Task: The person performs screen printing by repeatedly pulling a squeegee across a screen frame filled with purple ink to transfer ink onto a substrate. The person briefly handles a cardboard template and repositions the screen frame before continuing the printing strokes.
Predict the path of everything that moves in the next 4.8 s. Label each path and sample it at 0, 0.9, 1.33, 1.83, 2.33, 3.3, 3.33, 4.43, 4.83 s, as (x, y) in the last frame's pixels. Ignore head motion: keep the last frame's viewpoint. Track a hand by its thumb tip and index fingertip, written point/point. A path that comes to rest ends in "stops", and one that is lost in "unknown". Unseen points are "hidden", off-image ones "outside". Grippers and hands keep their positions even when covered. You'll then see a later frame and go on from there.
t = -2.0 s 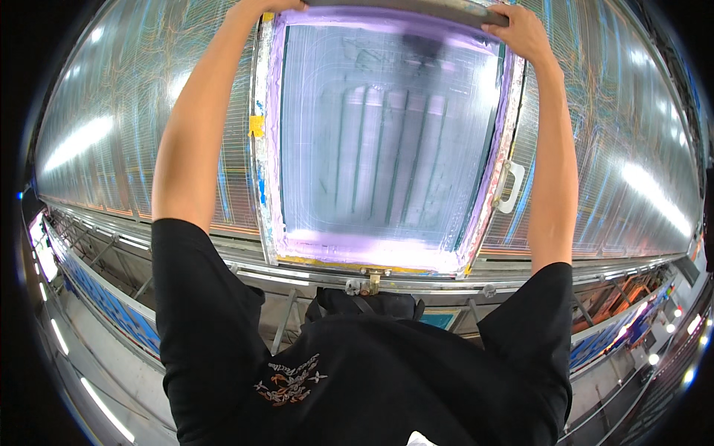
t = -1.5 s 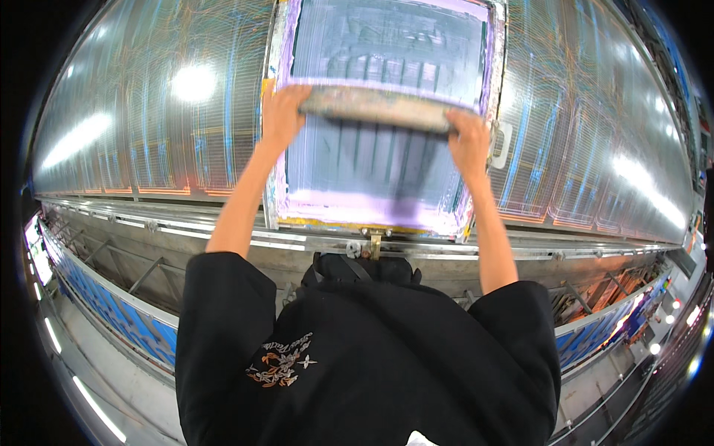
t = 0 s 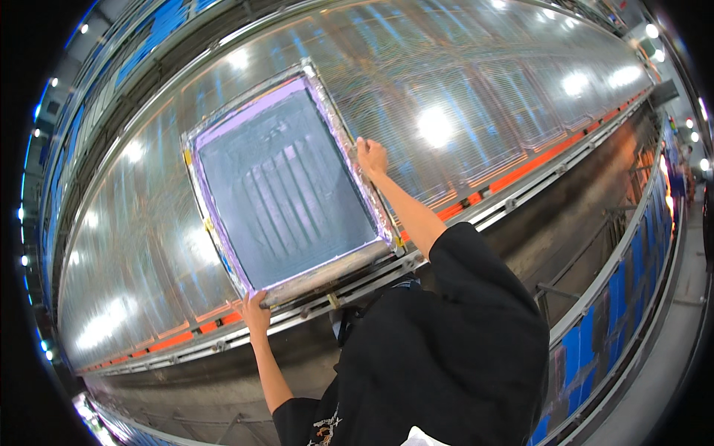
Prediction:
long wooden squeegee: (326, 274) (314, 279) (299, 249) (245, 119) (281, 199) (319, 265) (316, 267) (229, 314) (220, 325)
metal screen printing frame with purple ink: (288, 187) (289, 192) (289, 192) (289, 192) (289, 192) (296, 179) (293, 182) (210, 246) (209, 241)
left hand: (264, 307)/(265, 293) (258, 309)/(262, 295) (250, 287)/(248, 262) (199, 162)/(201, 151) (227, 237)/(230, 219) (273, 292)/(274, 280) (272, 294)/(273, 282) (200, 326)/(199, 321) (190, 336)/(193, 326)
right hand: (361, 139)/(367, 151) (380, 260)/(369, 251) (364, 230)/(348, 217) (295, 96)/(289, 92) (338, 182)/(323, 167) (372, 122)/(381, 130) (370, 122)/(379, 130) (244, 226)/(251, 202) (264, 317)/(254, 306)

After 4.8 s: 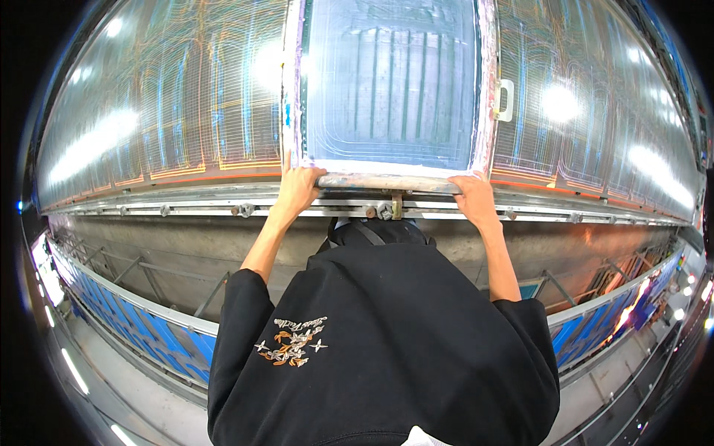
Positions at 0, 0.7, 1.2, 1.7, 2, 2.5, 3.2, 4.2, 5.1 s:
long wooden squeegee: (388, 183) outside (394, 26) (393, 180) (401, 166) (405, 171) (400, 170) (389, 34) (385, 130)
metal screen printing frame with purple ink: (390, 80) (390, 80) (390, 80) (390, 80) (396, 64) (395, 58) (383, 68) (387, 57) (387, 57)
left hand: (312, 184)/(325, 171) outside (315, 30)/(329, 18) (319, 182)/(329, 165) (328, 154)/(335, 145) (318, 176)/(329, 159) (301, 177)/(309, 162) (300, 51)/(310, 19) (297, 144)/(306, 113)
right hand: (460, 195)/(453, 178) (463, 7)/outside (464, 43)/(458, 27) (452, 197)/(451, 178) (520, 96)/(518, 93) (527, 53)/(524, 64) (506, 64)/(524, 55) (477, 63)/(465, 33) (471, 150)/(465, 125)

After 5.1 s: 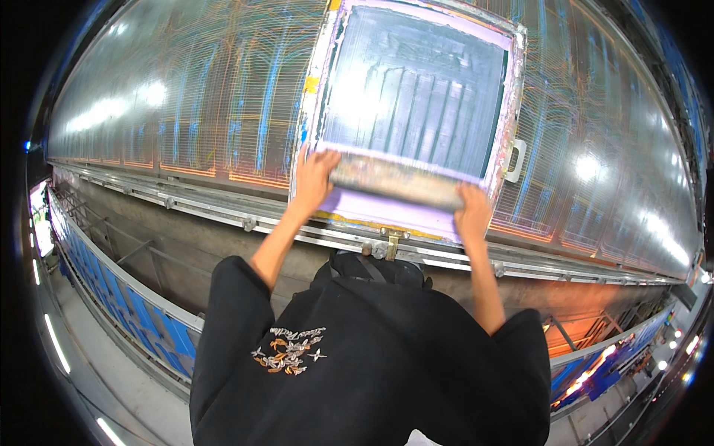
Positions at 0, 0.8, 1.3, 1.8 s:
long wooden squeegee: (396, 182) (402, 219) stops
left hand: (326, 178)/(338, 156) (323, 207)/(335, 196) stops
right hand: (463, 207)/(461, 187) (521, 126)/(523, 137) (518, 123)/(515, 131) (516, 124)/(514, 129)

